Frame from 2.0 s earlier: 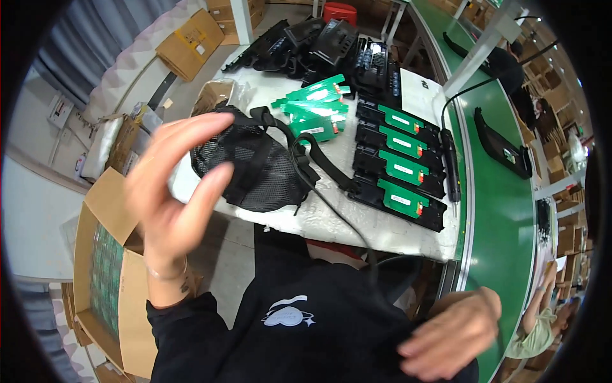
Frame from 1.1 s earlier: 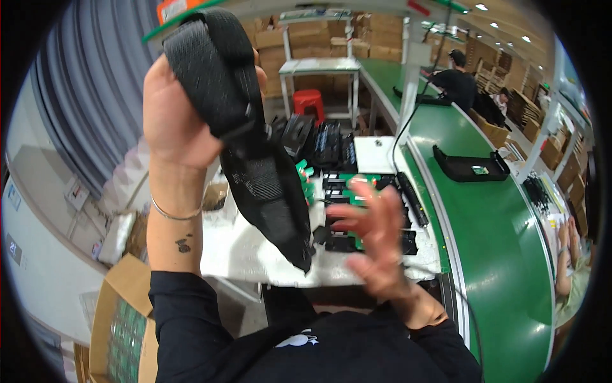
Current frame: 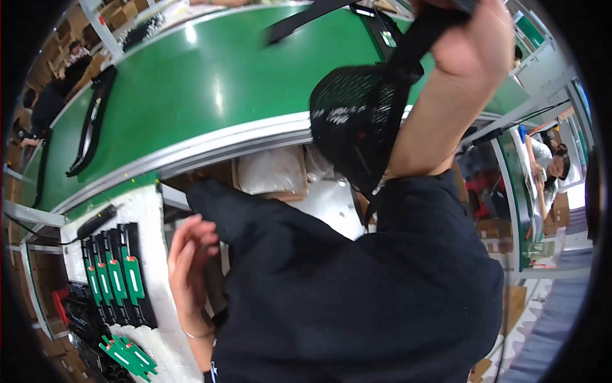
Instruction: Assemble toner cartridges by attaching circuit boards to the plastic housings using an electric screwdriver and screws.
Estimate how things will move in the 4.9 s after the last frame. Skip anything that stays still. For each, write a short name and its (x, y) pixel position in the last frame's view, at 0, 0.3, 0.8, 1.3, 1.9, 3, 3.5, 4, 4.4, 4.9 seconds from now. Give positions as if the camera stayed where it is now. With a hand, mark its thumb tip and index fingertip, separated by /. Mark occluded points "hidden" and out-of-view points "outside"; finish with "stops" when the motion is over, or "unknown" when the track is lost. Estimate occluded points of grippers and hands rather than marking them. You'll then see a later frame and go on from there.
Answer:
black mesh waist pouch: (359, 120) (360, 131) (327, 87) (279, 239) (249, 234) (297, 214) (275, 223) hidden hidden hidden
left hand: (188, 240)/(199, 216) (219, 316)/(224, 301) (270, 349)/(273, 336) (292, 310)/(293, 295) (323, 335)/(328, 322) (312, 370)/(320, 359) (254, 371)/(257, 364) (249, 357)/(245, 350) (256, 356)/(263, 348) outside

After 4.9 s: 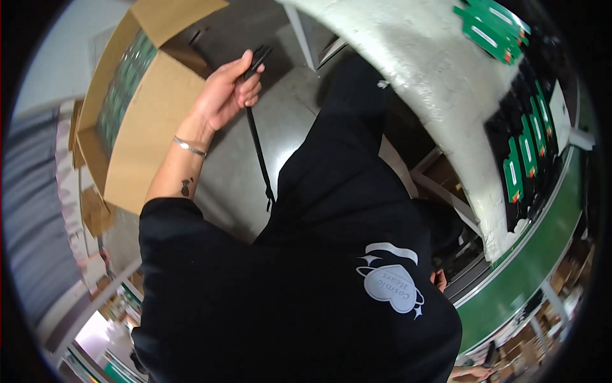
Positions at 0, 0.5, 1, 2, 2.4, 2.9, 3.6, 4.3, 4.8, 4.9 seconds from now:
black housing with circuit board: (510, 172) (510, 172) (510, 172) (510, 172) (512, 174) (523, 168) (503, 184) (524, 183) (484, 182) (495, 189)
black housing with circuit board: (540, 134) (540, 134) (540, 134) (540, 134) (540, 134) (540, 134) (535, 109) hidden hidden hidden
black housing with circuit board: (548, 115) (548, 115) (548, 115) (548, 115) (548, 115) (548, 115) (555, 116) (540, 178) (507, 169) (515, 178)
left hand: (246, 51)/(260, 69) (411, 172)/(398, 185) (416, 208)/(401, 217) (409, 209)/(412, 201) (499, 172)/(524, 165) (502, 168)/(530, 154) (470, 179)/(507, 183) (521, 128)/(545, 98) (467, 177)/(502, 146) (481, 177)/(518, 141)
right hand: (440, 268)/(434, 268) (464, 259)/(448, 262) (419, 224)/(411, 231) (446, 228)/(460, 221) (505, 216)/(525, 200) (511, 192)/(537, 173) (544, 125)/(552, 116) (504, 199)/(537, 170) (476, 220)/(500, 177) (476, 228)/(497, 188)

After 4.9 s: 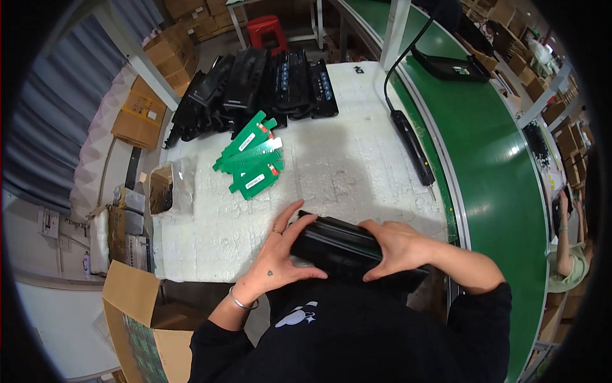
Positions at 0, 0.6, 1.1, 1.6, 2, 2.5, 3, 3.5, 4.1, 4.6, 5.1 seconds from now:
black housing with circuit board: (339, 260) (526, 301) (506, 334) (506, 334) (506, 334) (506, 334) (506, 334) (506, 334) (506, 334) hidden hidden
black housing with circuit board: (339, 239) (529, 290) (511, 316) (511, 316) (511, 316) (511, 316) (511, 316) (511, 316) (511, 316) hidden hidden
black plastic housing: hidden hidden hidden (298, 90) (325, 78) (370, 203) (352, 222) (387, 245) (348, 252) (342, 261) (351, 264)
black plastic housing: hidden hidden hidden hidden hidden hidden (378, 188) (366, 217) (340, 218) (335, 225) (347, 233)
black plastic housing: hidden hidden hidden hidden (306, 81) (357, 170) (327, 168) (345, 175) (323, 188) (325, 192) (344, 201)
black plastic housing: (321, 89) (321, 89) (321, 89) (321, 89) (321, 89) (321, 89) (321, 89) (321, 89) (321, 89) (346, 101) (341, 169)
left hand: (323, 270)/(315, 221) (319, 224)/(316, 195) (375, 198)/(374, 181) (371, 196)/(373, 179) (373, 196)/(372, 189) (342, 190)/(344, 170) (315, 174)/(319, 157) (343, 207)/(348, 181) (335, 268)/(337, 220) (333, 256)/(331, 203) (337, 247)/(340, 205)
right hand: (369, 279)/(366, 228) (534, 289)/(525, 288) (448, 138)/(441, 124) (285, 76)/(303, 80) (313, 64)/(319, 70) (376, 202)/(373, 196) (388, 215)/(391, 202) (394, 239)/(386, 232) (340, 127)/(344, 125) (371, 109)/(375, 109) (375, 158)/(371, 148)

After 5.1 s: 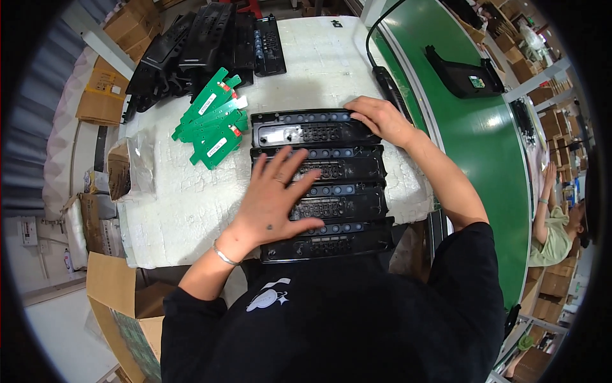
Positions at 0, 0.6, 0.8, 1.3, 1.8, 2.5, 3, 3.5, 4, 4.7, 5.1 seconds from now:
black plastic housing: (327, 241) (327, 241) (336, 224) (332, 220) (332, 220) (332, 220) (339, 216) (329, 219) stops
black plastic housing: (325, 203) (329, 186) (333, 183) (332, 182) (328, 181) (321, 180) (324, 180) (322, 185) stops
black plastic housing: (320, 166) (325, 151) (325, 151) (322, 146) (320, 146) (316, 155) stops
black plastic housing: (316, 129) (313, 116) (313, 116) (315, 112) (320, 109) stops
green circuit board: hidden hidden hidden hidden hidden hidden hidden hidden hidden (211, 175) (253, 136)
left hand: (314, 218)/(316, 171) (276, 193)/(261, 155) (289, 220)/(263, 177) (273, 156)/(253, 130) (269, 156)/(252, 131) (291, 175)/(266, 136) (306, 246)/(323, 201) (153, 139)/(160, 131) (148, 139)/(152, 131) (167, 180)/(187, 140) (260, 157)/(242, 117)
right hand: (355, 117)/(350, 107) (405, 141)/(399, 122) (411, 180)/(407, 159) (383, 111)/(377, 101) (414, 167)/(404, 151) (438, 157)/(424, 151) (433, 155)/(420, 151) (242, 145)/(214, 109) (234, 150)/(210, 123) (197, 173)/(174, 130) (288, 157)/(264, 135)

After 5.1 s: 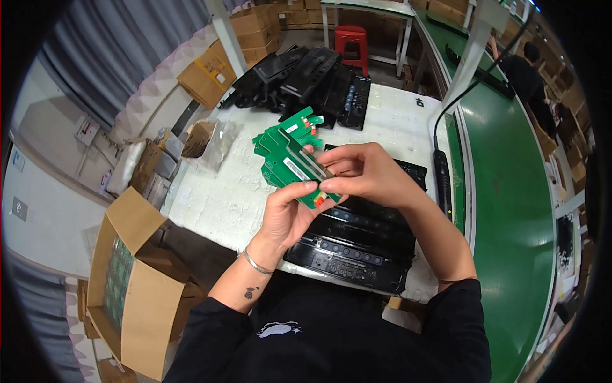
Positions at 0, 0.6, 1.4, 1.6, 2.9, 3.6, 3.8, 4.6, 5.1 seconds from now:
green circuit board: (314, 165) (383, 156) (371, 169) stops
green circuit board: (295, 172) (287, 135) (298, 151) (303, 156) (300, 156) (348, 173) (377, 178) (365, 204) (366, 201)
green circuit board: hidden (273, 136) (280, 146) (286, 147) (285, 145) (326, 178) (288, 144) (297, 149) (305, 153)
green circuit board: hidden (267, 136) (279, 143) (287, 144) (289, 146) (314, 181) (279, 149) (289, 152) (296, 153)
left hand: (310, 178)/(311, 146) (288, 133)/(302, 118) (302, 143)/(311, 134) (308, 147)/(315, 135) (310, 151)/(317, 141) (343, 194)/(350, 182) (309, 141)/(303, 124) (311, 143)/(313, 132) (322, 153)/(322, 138)
right hand: (330, 188)/(322, 166) (399, 173)/(397, 152) (397, 186)/(397, 175) (400, 186)/(398, 176) (389, 180)/(376, 178) (356, 200)/(363, 173) (393, 201)/(393, 178) (393, 218)/(390, 202) (391, 215)/(389, 200)

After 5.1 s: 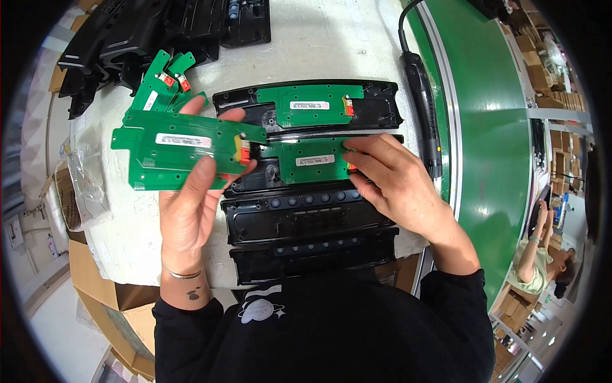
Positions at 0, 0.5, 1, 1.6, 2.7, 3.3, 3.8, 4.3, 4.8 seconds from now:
black plastic housing: (314, 257) (314, 257) (314, 257) (314, 257) (314, 257) (307, 248) (307, 244) (303, 242) (327, 228)
green circuit board: (185, 142) (259, 152) (312, 215) (312, 212) stops
green circuit board: (167, 174) (206, 164) (190, 139) (183, 143) (331, 233) (312, 232) (307, 236) (303, 238) (332, 226)
left hand: (209, 152)/(201, 100) (256, 191)/(237, 114) (213, 141)/(226, 111) (212, 143)/(225, 113) (234, 257)/(214, 220) (294, 279)/(293, 268) (295, 275)/(295, 265) (297, 276)/(296, 267) (58, 186)/(63, 182)
right hand: (361, 177)/(354, 158) (317, 192)/(312, 151) (352, 238)/(343, 216) (357, 226)/(351, 209) (373, 269)/(371, 255) (360, 267)/(357, 256) (358, 264)/(353, 252) (367, 260)/(367, 246) (421, 108)/(430, 88)

